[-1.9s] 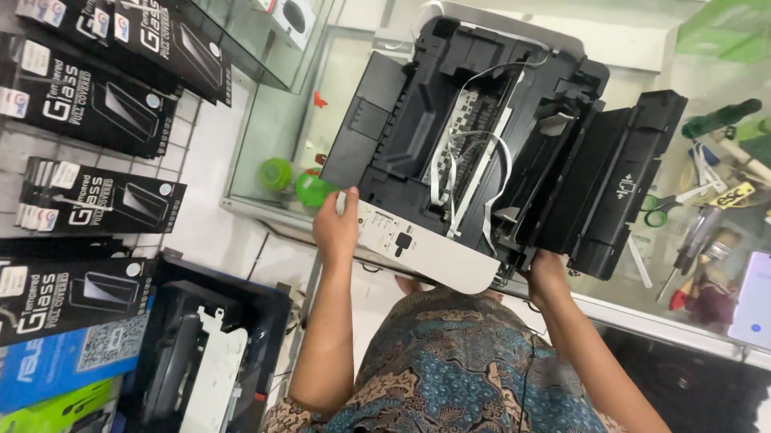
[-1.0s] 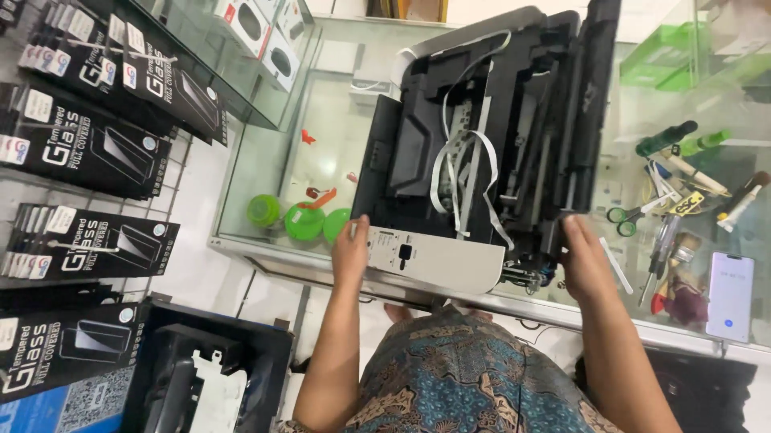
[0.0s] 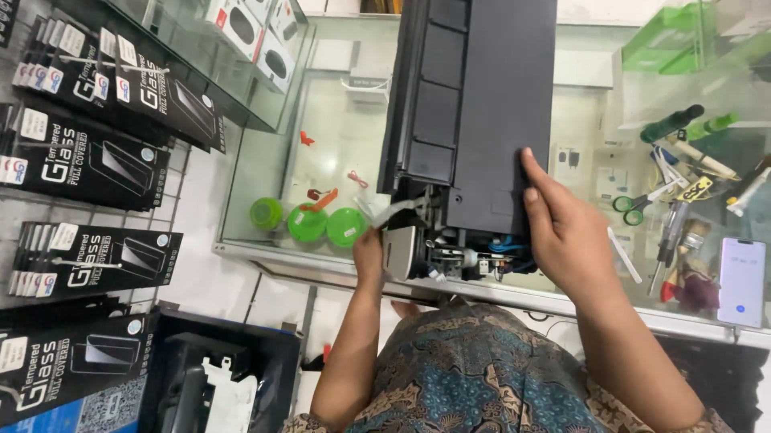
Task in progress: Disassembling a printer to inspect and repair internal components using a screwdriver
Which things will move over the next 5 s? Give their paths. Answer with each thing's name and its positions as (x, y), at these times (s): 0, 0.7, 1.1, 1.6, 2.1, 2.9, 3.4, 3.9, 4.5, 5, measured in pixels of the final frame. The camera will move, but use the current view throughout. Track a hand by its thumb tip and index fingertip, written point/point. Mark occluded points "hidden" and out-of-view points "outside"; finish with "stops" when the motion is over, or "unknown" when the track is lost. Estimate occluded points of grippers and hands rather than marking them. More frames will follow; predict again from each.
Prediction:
black printer: (472, 132) (410, 133) (410, 136) (410, 147) (407, 149) (417, 145) (425, 151) (443, 163) (453, 167) (445, 151)
left hand: (374, 228)/(380, 229) (360, 236)/(368, 241) (392, 284)/(347, 236) (379, 273)/(353, 222) (386, 276)/(382, 248) (422, 257)/(412, 240) (421, 249)/(416, 245) (430, 271)/(386, 232) (391, 258)/(371, 244) (383, 255)/(368, 250)
right hand: (535, 196)/(525, 153) (463, 180)/(435, 151) (485, 193)/(460, 150) (479, 233)/(484, 176) (445, 266)/(475, 179) (443, 259)/(474, 179) (450, 268)/(476, 198) (443, 274)/(461, 211) (451, 286)/(461, 231) (427, 284)/(435, 219)

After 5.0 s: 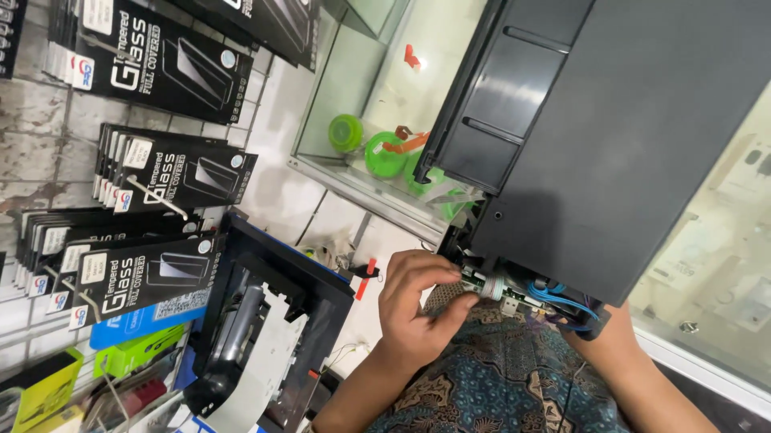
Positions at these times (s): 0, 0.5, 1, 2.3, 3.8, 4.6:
black printer: (596, 144) (577, 133) (557, 75) (580, 156) (579, 157) (596, 149)
dark green bottle with black cap: outside outside outside (763, 327) (488, 316) (488, 305)
left hand: (473, 295)/(456, 278) (459, 274)/(460, 254) (428, 245)/(427, 236) (515, 306)/(520, 256) (510, 341)/(526, 317) (529, 338)/(553, 315)
right hand: (497, 275)/(535, 207) (522, 287)/(576, 214) (529, 300)/(614, 230) outside/(763, 276) (595, 222)/(559, 201) (604, 226)/(566, 203)

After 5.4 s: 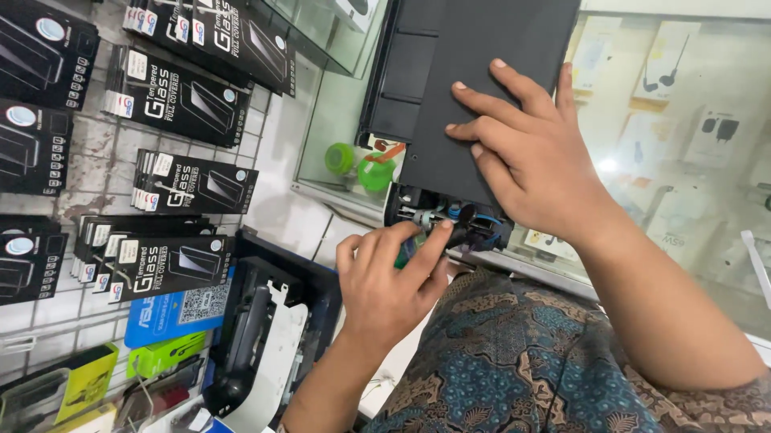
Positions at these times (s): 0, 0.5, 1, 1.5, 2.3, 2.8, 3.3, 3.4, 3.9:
black printer: (470, 102) (476, 92) (479, 81) stops
dark green bottle with black cap: (428, 241) (401, 252) (459, 284) (537, 308) outside outside stops
thin green-handled screwdriver: hidden hidden hidden hidden hidden hidden outside (575, 293) (452, 287)
left hand: (439, 249)/(448, 225) (409, 271)/(388, 241) (460, 303)/(456, 262) (523, 324)/(517, 293) (499, 319)/(515, 288) (491, 320)/(506, 295) (514, 346)/(534, 326) (538, 343)/(540, 297) (456, 309)/(458, 282)
right hand: (481, 149)/(452, 138) (484, 142)/(456, 140) (522, 280)/(515, 255) (544, 331)/(532, 292) outside outside outside (662, 302)/(653, 291) (474, 256)/(487, 217)

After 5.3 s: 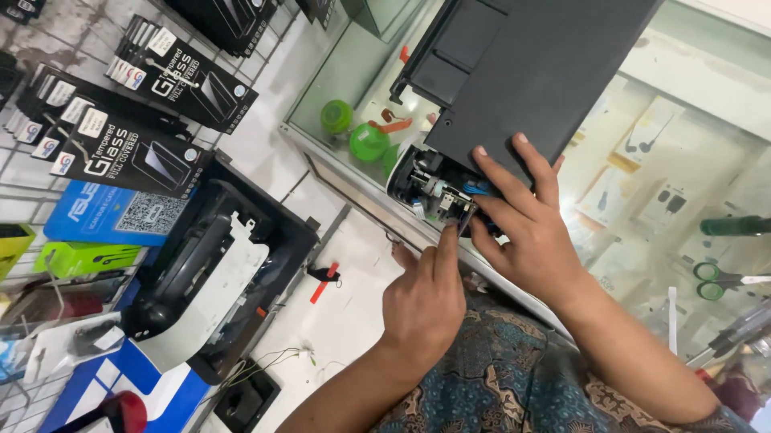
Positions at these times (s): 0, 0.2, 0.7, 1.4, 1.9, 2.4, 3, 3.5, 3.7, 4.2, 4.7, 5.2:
black printer: (518, 90) (528, 81) (523, 79) (539, 47) (541, 51) (540, 52) (540, 52) (540, 52) (540, 52) (540, 52) (547, 53) (536, 47)
thin green-handled screwdriver: (461, 229) (465, 222) (436, 264) (415, 243) (451, 238) (545, 295) (678, 264) (694, 287) stops
dark-handled screwdriver with steel shaft: (732, 337) (732, 337) (732, 337) (732, 337) (732, 337) (732, 337) (732, 337) (766, 310) outside (481, 261) (445, 263) (441, 265)
left hand: (430, 254)/(453, 224) (453, 266)/(453, 230) (446, 247)/(448, 252) (414, 237)/(421, 232) (446, 238)/(438, 211) (505, 304)/(489, 248) (477, 288)/(480, 249) (451, 290)/(453, 247) (448, 307)/(464, 273) (493, 286)/(509, 246) (435, 301)/(441, 253) (435, 298)/(443, 250)
right hand: (473, 210)/(476, 204) (474, 213)/(476, 205) (467, 210)/(472, 202) (473, 217)/(472, 195) (503, 218)/(513, 181) (607, 286)/(585, 277) (671, 272)/(679, 263) (747, 303)/(756, 317) outside (519, 347)/(521, 319) (479, 219)/(497, 194) (479, 224)/(484, 194)

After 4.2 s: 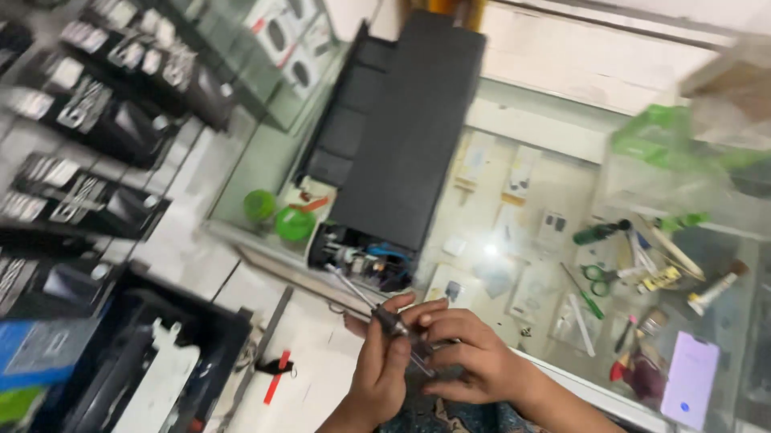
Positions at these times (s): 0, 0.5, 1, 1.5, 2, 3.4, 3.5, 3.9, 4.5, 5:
dark-handled screwdriver with steel shaft: (388, 320) (368, 327) (363, 330) (376, 305) (379, 326) (364, 326) (364, 326) (366, 322) (362, 318) (369, 328)
left hand: (403, 339)/(412, 300) (365, 368)/(362, 320) (363, 365)/(361, 317) (371, 324)/(393, 320) (393, 334)/(392, 307) (360, 368)/(356, 327) (363, 362)/(359, 321) (364, 356)/(362, 315) (360, 358)/(356, 320) (368, 372)/(364, 323)
right hand: (438, 389)/(435, 363) (381, 282)/(390, 259) (386, 287)/(382, 261) (399, 303)/(391, 275) (511, 252)/(507, 235) (395, 278)/(395, 257) (390, 277)/(391, 262) (382, 282)/(384, 260) (380, 276)/(381, 265) (383, 270)/(382, 266)

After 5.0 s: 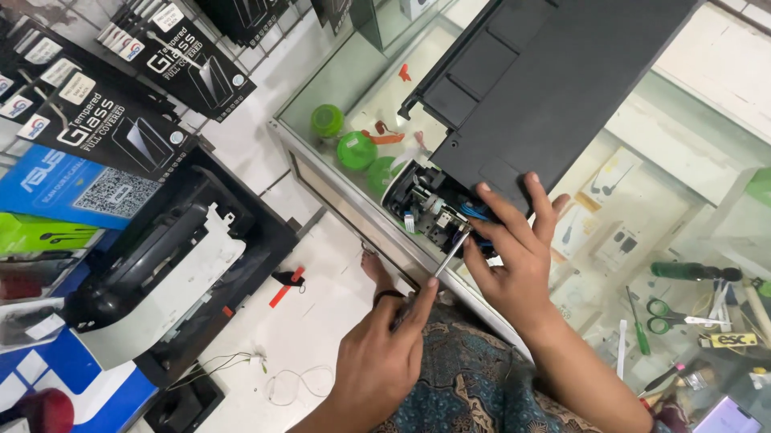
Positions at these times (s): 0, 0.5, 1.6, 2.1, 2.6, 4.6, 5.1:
black printer: (542, 102) (551, 97) (552, 85) (556, 81) (538, 88) (531, 93) (539, 101)
dark-handled screwdriver with steel shaft: (431, 283) (431, 273) (440, 264) (434, 263) (433, 267) hidden hidden
left hand: (415, 323)/(429, 277) (414, 300)/(427, 268) (424, 321)/(437, 274) (421, 314)/(429, 268) (427, 317)/(429, 269) unknown
right hand: (469, 231)/(469, 227) (470, 229)/(468, 234) (467, 231)/(465, 230) (463, 230)/(467, 221) (465, 225)/(464, 221) (467, 222)/(481, 205) (468, 231)/(484, 212)

